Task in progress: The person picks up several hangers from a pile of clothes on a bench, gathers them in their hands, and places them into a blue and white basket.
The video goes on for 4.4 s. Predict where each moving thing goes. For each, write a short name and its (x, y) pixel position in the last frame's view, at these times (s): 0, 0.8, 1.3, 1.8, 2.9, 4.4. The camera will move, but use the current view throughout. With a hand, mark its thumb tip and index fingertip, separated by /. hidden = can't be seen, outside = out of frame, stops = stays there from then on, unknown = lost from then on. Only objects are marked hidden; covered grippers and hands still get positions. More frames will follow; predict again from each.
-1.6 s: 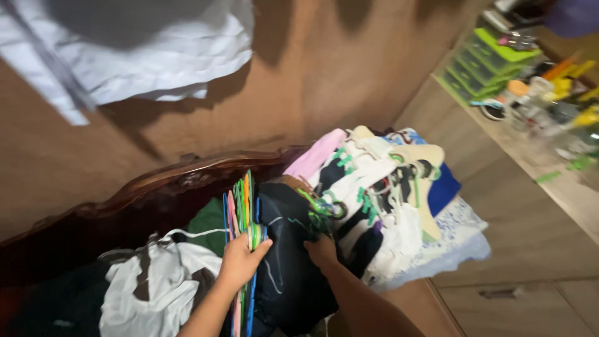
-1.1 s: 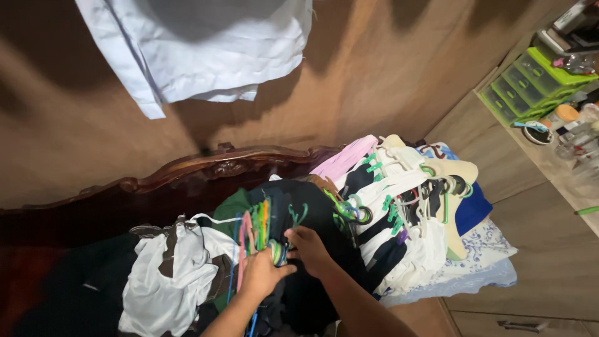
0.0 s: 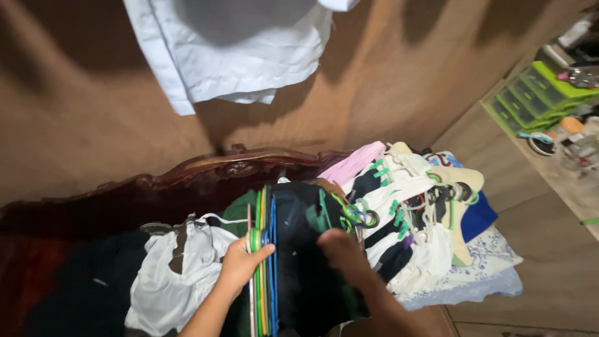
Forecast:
bundle of multicolored hangers: (262, 257) (266, 252) (265, 256) (268, 258) (252, 265) (267, 273)
teal plastic hanger: (329, 232) (290, 279) hidden hidden hidden hidden
black plastic hanger: hidden hidden (356, 237) (350, 239) (305, 215) (311, 239)
black garment: (304, 262) (304, 262) (304, 262) (304, 262) (286, 268) (290, 250)
left hand: (273, 248)/(270, 245) (296, 247)/(291, 240) (288, 248)/(278, 247) (292, 255)/(278, 258) (290, 270)/(272, 270) (294, 297)/(283, 292)
right hand: (326, 238)/(322, 244) (284, 253)/(284, 260) (350, 245)/(358, 245) (349, 251)/(354, 250) (291, 228)/(293, 234) (302, 244)/(307, 235)

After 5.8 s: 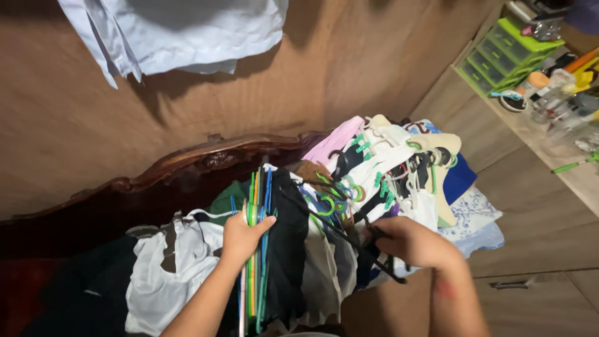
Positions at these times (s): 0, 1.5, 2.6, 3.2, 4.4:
bundle of multicolored hangers: (256, 243) (264, 239) (239, 244) (251, 239) outside
black plastic hanger: (344, 234) (277, 241) hidden hidden hidden
lime green plastic hanger: (323, 208) (323, 208) (287, 204) (336, 191) (314, 215)
white T-shirt: (320, 276) (320, 276) (293, 247) (317, 239) (291, 243)
left hand: (274, 220)/(264, 219) (267, 210)/(263, 208) (277, 248)/(261, 247) (276, 231)/(264, 233) outside
right hand: (377, 247)/(364, 239) (286, 281)/(289, 259) (284, 219)/(284, 223) (333, 203)/(338, 207) outside

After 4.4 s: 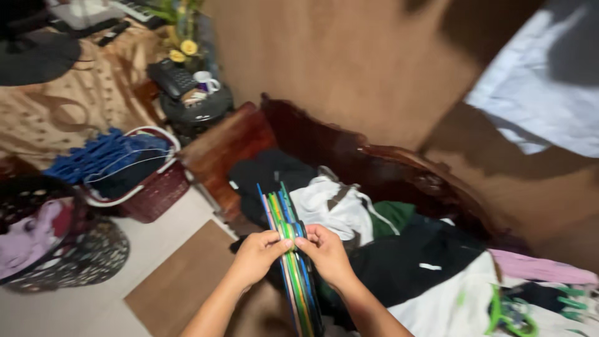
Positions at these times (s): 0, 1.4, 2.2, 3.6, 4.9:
bundle of multicolored hangers: (292, 255) (48, 150) (68, 149) (64, 132) hidden
left hand: (290, 245)/(292, 246) (42, 150)/(20, 125) (74, 147)/(57, 136) (80, 136)/(66, 123) (273, 230)/(281, 222)
right hand: (297, 241)/(295, 234) (43, 146)/(31, 128) (66, 148)/(60, 132) (82, 133)/(77, 122) (346, 293)/(350, 287)

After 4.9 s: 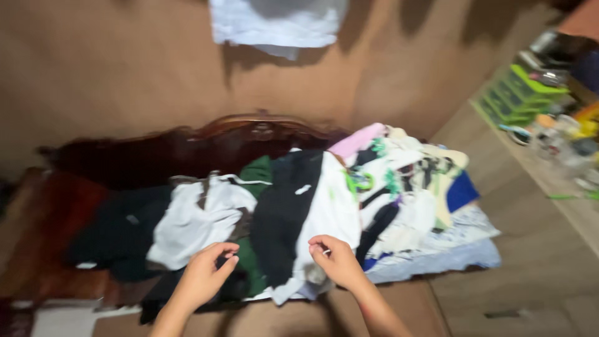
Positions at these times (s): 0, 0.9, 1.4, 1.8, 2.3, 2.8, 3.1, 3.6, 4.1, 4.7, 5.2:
black garment: (285, 211) (306, 194) (293, 200) (260, 224) (218, 232) (246, 215) stops
lime green plastic hanger: (354, 183) (354, 183) (354, 183) (354, 183) (354, 183) (359, 194) (357, 192) (340, 189) (295, 179) (293, 169) (309, 162)
white T-shirt: (328, 220) (328, 220) (328, 220) (328, 220) (328, 220) (328, 220) (328, 220) (328, 220) (298, 227) (292, 215) (293, 214)
left hand: (232, 262)/(232, 252) (314, 206)/(315, 199) (295, 206)/(293, 189) (249, 220)/(250, 212) (174, 218)/(175, 215) (281, 220)/(285, 215) (320, 210)/(324, 208) (285, 198)/(285, 192) (256, 183)/(258, 177) (264, 179)/(263, 177) (255, 186)/(255, 184)
right hand: (311, 252)/(309, 247) (328, 208)/(330, 206) (292, 215)/(292, 213) (268, 217)/(266, 215) (275, 232)/(278, 230) (350, 228)/(351, 226) (351, 228)/(362, 221) (337, 220)/(337, 211) (305, 203)/(311, 207) (301, 189)/(303, 189) (324, 193)/(322, 192)

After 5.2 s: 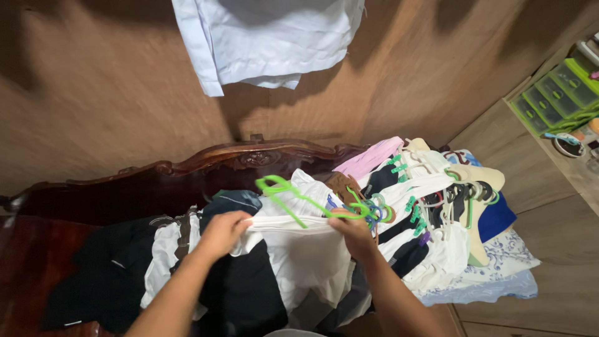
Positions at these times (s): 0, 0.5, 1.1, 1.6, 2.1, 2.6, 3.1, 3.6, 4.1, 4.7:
lime green plastic hanger: (314, 204) (377, 164) (330, 223) (304, 238) (300, 253) (294, 256) (291, 256) (291, 246) (331, 227) (320, 236)
white T-shirt: (298, 257) (304, 263) (269, 239) stops
blue plastic hanger: (340, 215) (340, 215) (340, 215) (335, 226) (329, 225) (329, 204) (337, 222) (357, 246) (327, 256) (309, 264)
white shirt: (304, 192) (304, 192) (304, 192) (304, 192) (322, 249) (312, 213) (311, 218) (293, 207) stops
dark green plastic hanger: hidden hidden hidden hidden hidden hidden hidden hidden (368, 221) (342, 236)
left hand: (249, 222)/(249, 217) (274, 220)/(276, 217) (349, 233)/(342, 215) (326, 232)/(317, 232) (326, 256)/(317, 255) (337, 261)/(323, 249) (325, 275)/(318, 266) (313, 232)/(310, 230) (343, 219)/(337, 218) (333, 237)/(326, 238)
right hand: (331, 222)/(328, 219) (388, 184)/(385, 184) (326, 243)/(323, 230) (344, 245)/(355, 240) (336, 244)/(338, 244) (331, 217)/(336, 224) (344, 208)/(344, 212) (364, 237)/(362, 249) (333, 242)/(331, 230) (343, 254)/(345, 255)

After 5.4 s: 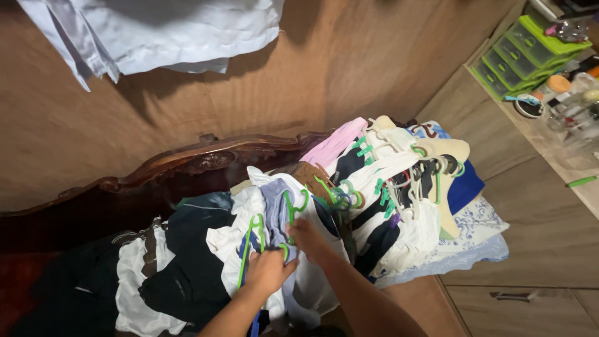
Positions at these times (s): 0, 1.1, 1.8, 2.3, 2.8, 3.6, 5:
lime green plastic hanger: (253, 257) (281, 240) (279, 247) (278, 252) (263, 253) (252, 260) (267, 264)
blue plastic hanger: (249, 271) (289, 254) (280, 256) (278, 261) (258, 262) (246, 269) (274, 269)
dark green plastic hanger: (293, 213) (297, 245) (295, 248) (297, 252) (279, 241) (267, 244) (280, 264)
lavender-gray shirt: (279, 225) (315, 212) stops
blue plastic hanger: hidden hidden (326, 220) (316, 217) (309, 202) (294, 210) (296, 265)
white garment: (323, 257) (323, 257) (323, 257) (327, 258) (307, 239) (298, 249) (294, 218)
left hand: (298, 262)/(284, 263) (301, 230)/(299, 228) (312, 240)/(307, 238) (318, 252)/(312, 247) (317, 255)/(303, 256) (300, 262)/(294, 262) (291, 237)/(286, 239)
right hand: (287, 228)/(288, 233) (295, 262)/(297, 239) (335, 238)/(338, 236) (319, 231)/(323, 232) (304, 219)/(302, 228) (294, 240)/(294, 247) (292, 277)/(293, 277)

